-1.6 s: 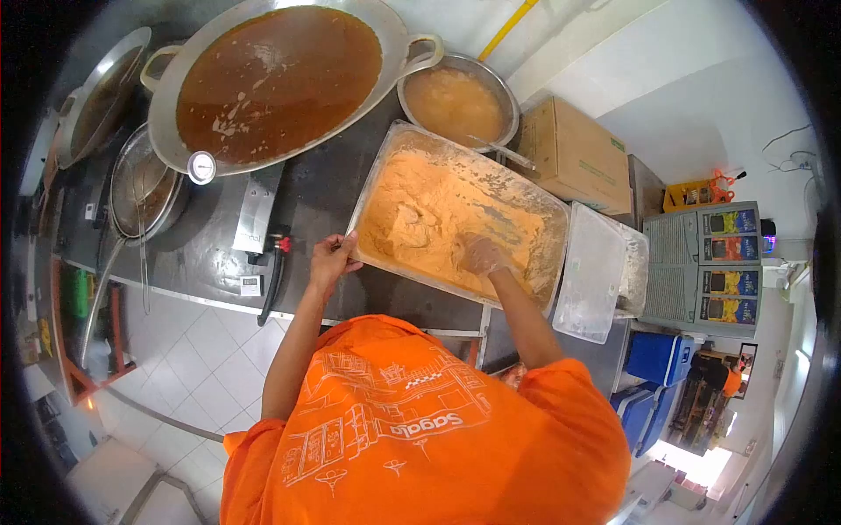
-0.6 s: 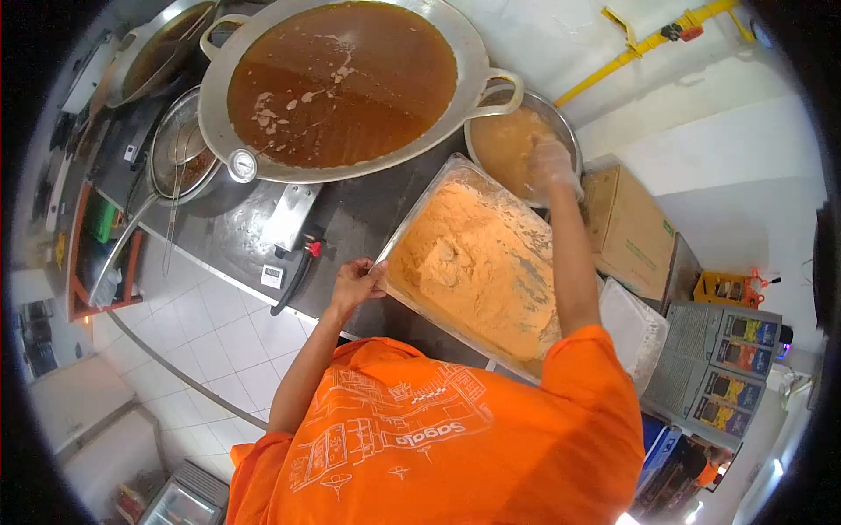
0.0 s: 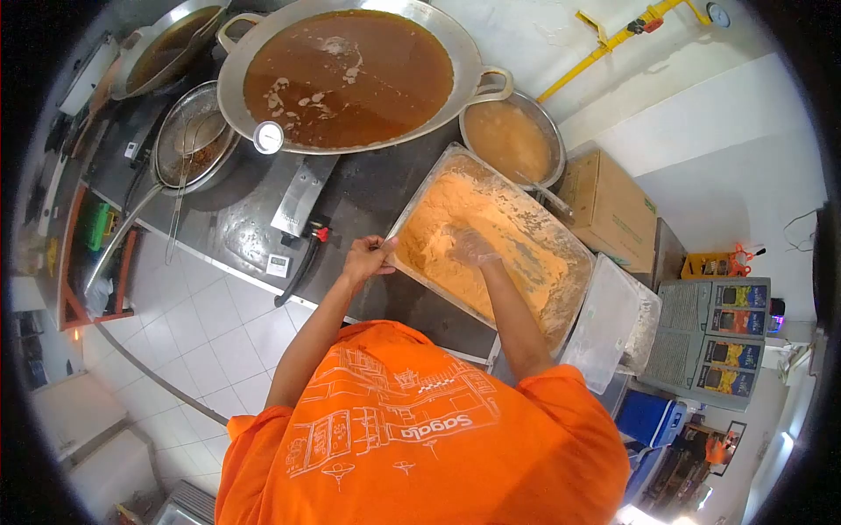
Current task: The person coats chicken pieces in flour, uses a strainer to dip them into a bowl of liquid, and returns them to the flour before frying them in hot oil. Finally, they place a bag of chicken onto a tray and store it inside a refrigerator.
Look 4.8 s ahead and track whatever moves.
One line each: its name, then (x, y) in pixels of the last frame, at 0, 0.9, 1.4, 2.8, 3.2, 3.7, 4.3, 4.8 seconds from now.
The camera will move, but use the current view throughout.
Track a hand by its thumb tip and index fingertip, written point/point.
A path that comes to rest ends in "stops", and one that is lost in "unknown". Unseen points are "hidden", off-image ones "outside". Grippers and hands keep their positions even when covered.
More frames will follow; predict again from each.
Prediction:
handful of floured chicken: (449, 243) (468, 231) (524, 150) hidden hidden hidden hidden hidden
handful of floured chicken: hidden hidden hidden (434, 244) (494, 250) (528, 150) hidden hidden
handful of floured chicken: hidden hidden hidden hidden hidden hidden (446, 239) (439, 260)
right hand: (451, 251)/(449, 228) (457, 239)/(458, 224) (518, 157)/(518, 146) (435, 253)/(438, 249) (486, 254)/(489, 239) (536, 147)/(539, 140) (441, 250)/(442, 236) (441, 268)/(445, 252)

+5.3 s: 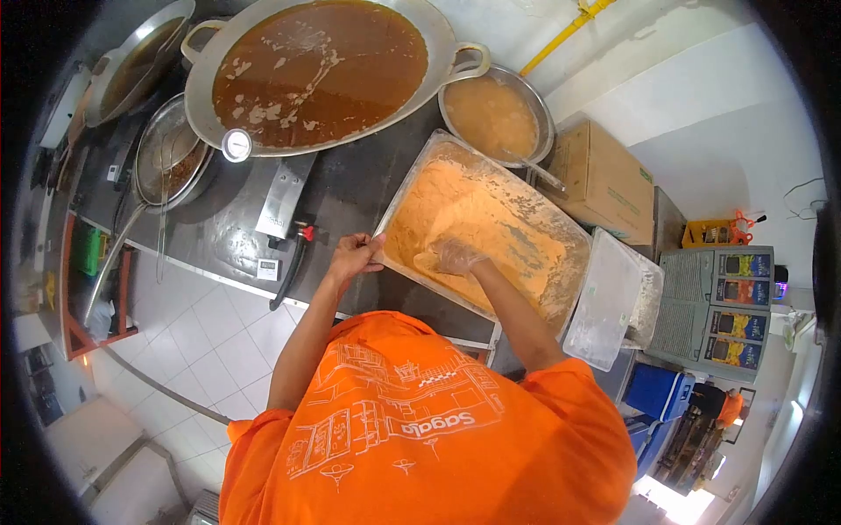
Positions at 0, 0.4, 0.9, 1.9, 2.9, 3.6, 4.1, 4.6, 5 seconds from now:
long-handled metal strainer: (530, 165) (530, 165) (530, 165) (530, 165) (530, 165) (530, 165) (518, 147) (516, 130) (526, 143)
handful of floured chicken: (428, 260) (421, 234) (486, 159) hidden hidden hidden hidden hidden hidden
left hand: (382, 236)/(375, 252) (382, 234)/(375, 250) (383, 235)/(377, 250) (385, 236)/(377, 252) (383, 236)/(383, 247) (533, 216)/(518, 214) (538, 160)/(540, 160) (510, 167)/(515, 181) (504, 179)/(507, 194)
right hand: (434, 270)/(427, 248) (415, 233)/(419, 231) (486, 154)/(493, 152) (468, 267)/(474, 260) (422, 209)/(428, 202) (495, 246)/(498, 242) (507, 257)/(511, 255) (497, 265)/(504, 267) (493, 264)/(500, 269)

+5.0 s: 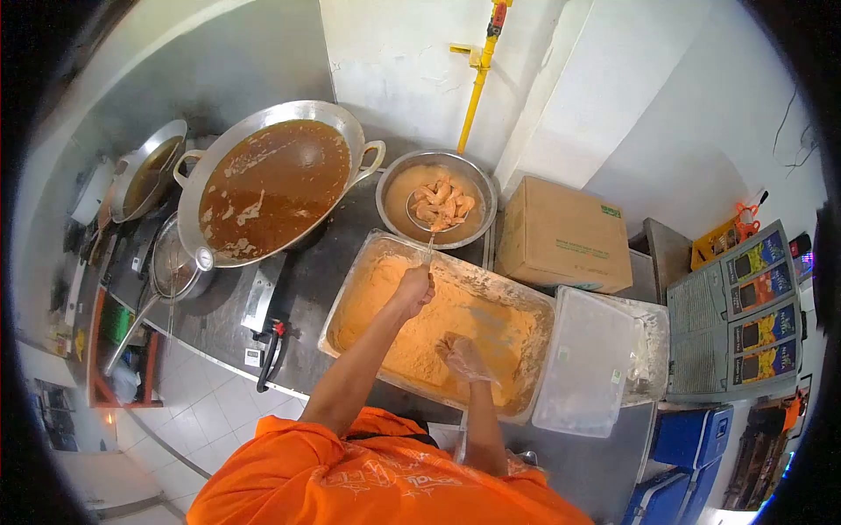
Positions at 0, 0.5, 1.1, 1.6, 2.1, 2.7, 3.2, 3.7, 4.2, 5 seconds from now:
long-handled metal strainer: (435, 222) (446, 165) (445, 182) (407, 258) (384, 320) (409, 227) (407, 175) (441, 208) (443, 218) (430, 221)
large heap of battered chicken pieces: (442, 203) (455, 138) (459, 155) (427, 230) (414, 334) stops
small bunch of battered chicken pieces: hidden hidden hidden hidden hidden hidden hidden hidden (470, 215) (452, 212)
left hand: (426, 262)/(428, 276) (424, 226)/(425, 247) (415, 241)/(413, 264) (362, 322)/(358, 346) (314, 371)/(302, 372) (353, 294)/(344, 305) (396, 225)/(390, 226) (420, 239)/(408, 247) (412, 243)/(406, 250) (396, 256)/(393, 265)
right hand: (439, 346)/(448, 350) (444, 348)/(452, 350) (439, 347)/(450, 347) (458, 342)/(464, 339) (473, 329)/(480, 328) (476, 338)/(483, 336) (470, 342)/(475, 336) (467, 349)/(471, 340) (460, 344)/(464, 342) (461, 347)/(469, 346)

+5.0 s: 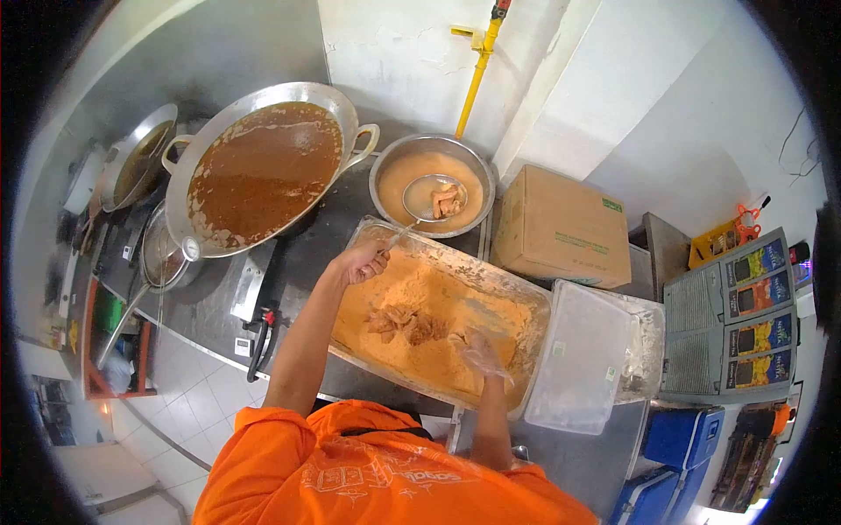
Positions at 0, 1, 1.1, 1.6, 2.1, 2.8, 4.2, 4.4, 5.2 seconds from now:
long-handled metal strainer: (424, 210) (431, 169) (427, 188) (382, 308) (383, 293) (406, 159) (416, 193) (392, 222) (413, 195)
small bunch of battered chicken pieces: (448, 199) (460, 148) (457, 169) (399, 315) (400, 331) hidden hidden hidden hidden
single battered chicken piece: hidden hidden hidden hidden hidden hidden (446, 172) (435, 197) hidden
left hand: (388, 246)/(384, 255) (393, 223)/(388, 243) (387, 240)/(383, 260) (314, 373)/(300, 377) (310, 361)/(298, 365) (396, 214)/(391, 214) (376, 242)/(370, 263) (334, 306)/(324, 319) (370, 271)/(360, 281)

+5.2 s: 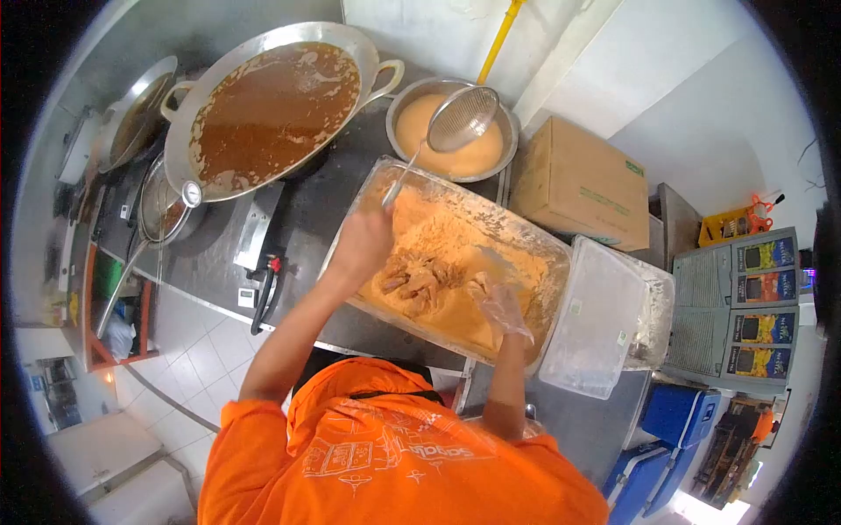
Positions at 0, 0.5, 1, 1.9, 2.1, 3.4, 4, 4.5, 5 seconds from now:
long-handled metal strainer: (442, 131) (415, 111) (408, 124) (451, 152) (456, 153) (460, 94) (404, 236) (414, 192) (402, 105)
small bunch of battered chicken pieces: hidden hidden hidden hidden (487, 157) (495, 72) (432, 232) (426, 272) hidden
left hand: (391, 211)/(380, 222) (399, 142)/(395, 143) (380, 172)/(377, 171) (422, 178)/(410, 187) (419, 178)/(409, 186) (409, 152)/(399, 175) (328, 311)/(311, 314) (335, 277)/(321, 282) (392, 152)/(383, 153)
right hand: (473, 289)/(479, 281) (476, 299)/(480, 291) (464, 294)/(467, 289) (467, 290)/(470, 287) (468, 290)/(470, 289) (464, 298)/(468, 293) (475, 296)/(483, 294) (478, 305)/(486, 300) (488, 293)/(492, 291)

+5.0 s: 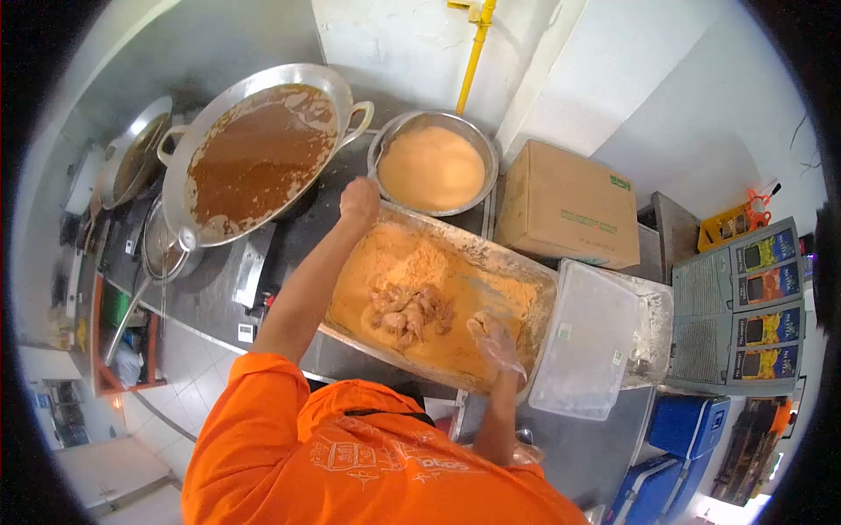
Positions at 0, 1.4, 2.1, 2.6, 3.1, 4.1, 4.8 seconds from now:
long-handled metal strainer: (378, 144) (390, 142) (400, 183) (434, 184) (398, 137) (434, 183) (425, 154)
left hand: (371, 192)/(364, 193) (369, 192)/(366, 191) (367, 222)/(360, 226) (407, 215)/(400, 225) (376, 195)/(371, 196) (408, 213)/(405, 221) (427, 195)/(428, 207)
right hand: (472, 324)/(477, 322) (459, 325)/(465, 322) (452, 323)/(456, 320) (463, 326)/(467, 323) (459, 323)/(462, 318) (457, 326)/(462, 321) (458, 330)/(466, 323)

